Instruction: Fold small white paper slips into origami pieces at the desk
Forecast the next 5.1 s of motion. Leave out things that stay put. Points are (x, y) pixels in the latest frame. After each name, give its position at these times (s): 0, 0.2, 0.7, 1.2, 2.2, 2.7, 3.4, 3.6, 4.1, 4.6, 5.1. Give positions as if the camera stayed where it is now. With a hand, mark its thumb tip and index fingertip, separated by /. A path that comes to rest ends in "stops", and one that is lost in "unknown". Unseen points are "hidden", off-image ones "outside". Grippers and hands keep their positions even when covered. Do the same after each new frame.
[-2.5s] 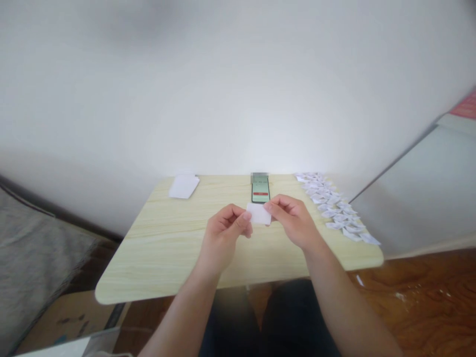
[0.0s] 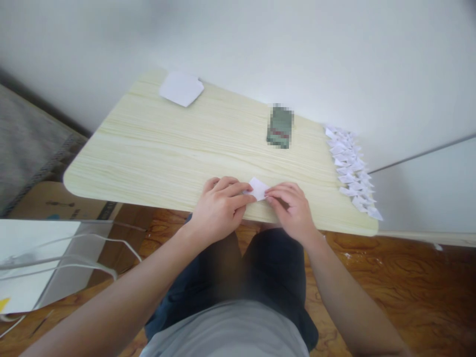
small folded white paper: (257, 188) (257, 189) (257, 188) (258, 188) (258, 197) (261, 198) (263, 197) (263, 196) (263, 196) (260, 197) (259, 214)
left hand: (244, 202)/(257, 202) (245, 202)/(257, 203) (247, 202)/(256, 203) (248, 204)/(257, 204) (249, 226)/(261, 213) (252, 215)/(258, 212) (258, 201)/(255, 203) (257, 201)/(254, 203) (256, 200)/(253, 202) (246, 201)/(255, 202) (250, 224)/(258, 213)
right hand: (270, 198)/(265, 198) (267, 194)/(264, 195) (266, 192)/(267, 196) (266, 193)/(268, 196) (265, 203)/(269, 197) (266, 206)/(263, 204) (265, 206)/(263, 205) (264, 205)/(264, 205) (263, 205)/(263, 205) (266, 208)/(263, 203) (269, 203)/(259, 203)

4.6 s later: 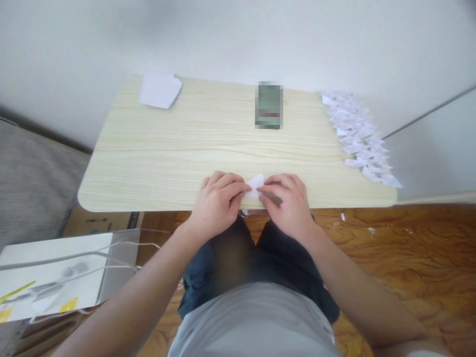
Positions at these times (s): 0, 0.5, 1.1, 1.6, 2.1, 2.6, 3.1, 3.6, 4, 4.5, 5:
small folded white paper: (255, 185) (256, 203) (256, 204) (256, 204) (257, 202) (257, 204) (256, 204) (256, 207) (261, 213) stops
left hand: (241, 192)/(251, 191) (247, 213)/(253, 202) (251, 213)/(251, 208) (251, 208)/(250, 207) (252, 202)/(251, 203) (250, 198)/(255, 200) (246, 212)/(253, 204) (245, 215)/(253, 213) (255, 209)/(253, 206) (253, 204)/(252, 200) (245, 205)/(249, 204)
right hand: (263, 195)/(259, 191) (265, 190)/(255, 192) (264, 216)/(259, 208) (264, 211)/(261, 208) (263, 203)/(266, 205) (269, 204)/(263, 201) (265, 214)/(260, 204) (265, 215)/(257, 212) (268, 210)/(266, 205) (272, 205)/(277, 202) (277, 209)/(277, 208)

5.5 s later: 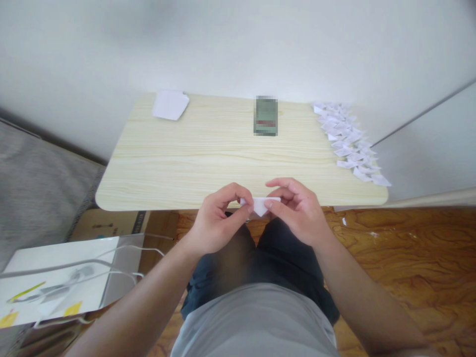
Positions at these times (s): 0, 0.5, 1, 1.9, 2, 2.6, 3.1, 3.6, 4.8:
small folded white paper: (260, 205) (259, 205) (260, 206) (259, 201) (260, 200) (261, 190) (270, 180) stops
left hand: (253, 208)/(252, 207) (251, 206)/(251, 198) (252, 209)/(252, 203) (254, 200)/(253, 205) (253, 197)/(252, 204) (255, 181)/(251, 190) (258, 188)/(257, 183) (258, 189)/(259, 184) (264, 199)/(266, 191)
right hand: (267, 205)/(268, 189) (267, 203)/(263, 199) (268, 201)/(262, 198) (270, 198)/(267, 201) (272, 194)/(270, 199) (272, 187)/(273, 192) (274, 183)/(273, 173) (274, 184)/(275, 174) (277, 186)/(279, 175)

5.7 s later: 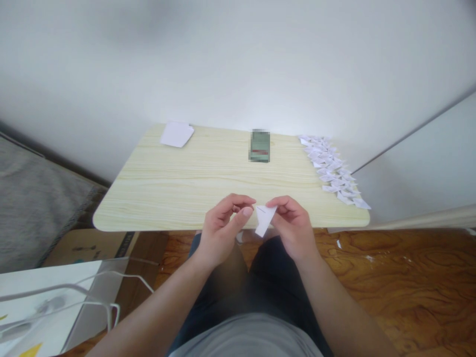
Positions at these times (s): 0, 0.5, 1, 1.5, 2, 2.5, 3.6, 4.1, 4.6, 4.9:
small folded white paper: (264, 217) (266, 227) (265, 230) (262, 232) (262, 226) (263, 228) (258, 227) (258, 228) (260, 215) (261, 215)
left hand: (250, 212)/(253, 205) (257, 221)/(258, 214) (256, 222)/(256, 217) (254, 220)/(252, 219) (255, 216)/(255, 217) (256, 218)/(254, 220) (251, 217)/(251, 222) (252, 220)/(251, 226) (256, 223)/(256, 207) (257, 223)/(261, 221)
right hand: (267, 213)/(268, 207) (263, 219)/(264, 214) (260, 222)/(261, 219) (259, 224)/(257, 221) (265, 220)/(263, 217) (270, 221)/(265, 222) (264, 219)/(264, 224) (260, 222)/(262, 225) (264, 207)/(266, 213) (263, 209)/(266, 215)

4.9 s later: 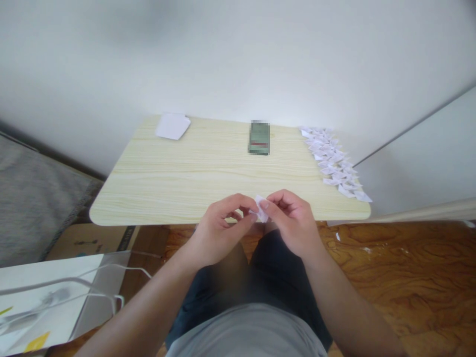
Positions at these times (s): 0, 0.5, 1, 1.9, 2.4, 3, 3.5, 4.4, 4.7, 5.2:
small folded white paper: (260, 208) (261, 212) (260, 214) (257, 211) (260, 212) (260, 212) (257, 213) (259, 217) (259, 219) (256, 223)
left hand: (257, 217)/(260, 215) (256, 219)/(258, 220) (257, 220)/(259, 210) (254, 206)/(253, 213) (259, 212)/(261, 204) (253, 210)/(259, 207) (253, 209)/(253, 216) (257, 212)/(255, 218) (256, 213)/(254, 220) (255, 205)/(251, 217)
right hand: (263, 203)/(266, 208) (263, 216)/(263, 213) (266, 214)/(263, 207) (262, 209)/(261, 206) (263, 207)/(265, 213) (262, 205)/(262, 213) (259, 209)/(261, 215) (262, 215)/(261, 212) (263, 214)/(267, 219) (260, 218)/(265, 226)

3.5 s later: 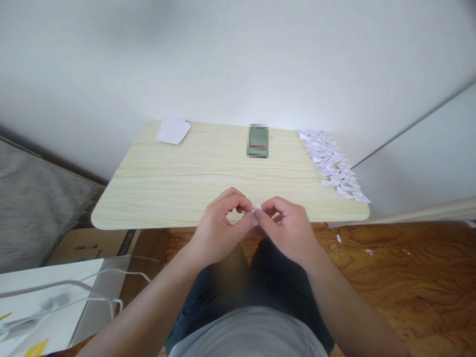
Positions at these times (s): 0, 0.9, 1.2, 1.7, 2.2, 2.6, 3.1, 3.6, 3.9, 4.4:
small folded white paper: (256, 215) (258, 219) (258, 221) (254, 225) (258, 202) (254, 203) (254, 204) (255, 205) stops
left hand: (251, 211)/(252, 218) (255, 215)/(253, 220) (255, 215)/(253, 222) (254, 208)/(249, 220) (259, 210)/(253, 219) (251, 201)/(248, 191) (251, 200)/(250, 200) (249, 213)/(254, 206) (251, 210)/(252, 210) (252, 205)/(250, 208)
right hand: (257, 211)/(259, 218) (260, 217)/(259, 214) (261, 216)/(265, 221) (258, 220)/(263, 228) (263, 205)/(265, 216) (258, 212)/(257, 205) (262, 209)/(258, 202) (264, 209)/(259, 207) (263, 209)/(261, 209) (262, 205)/(265, 209)

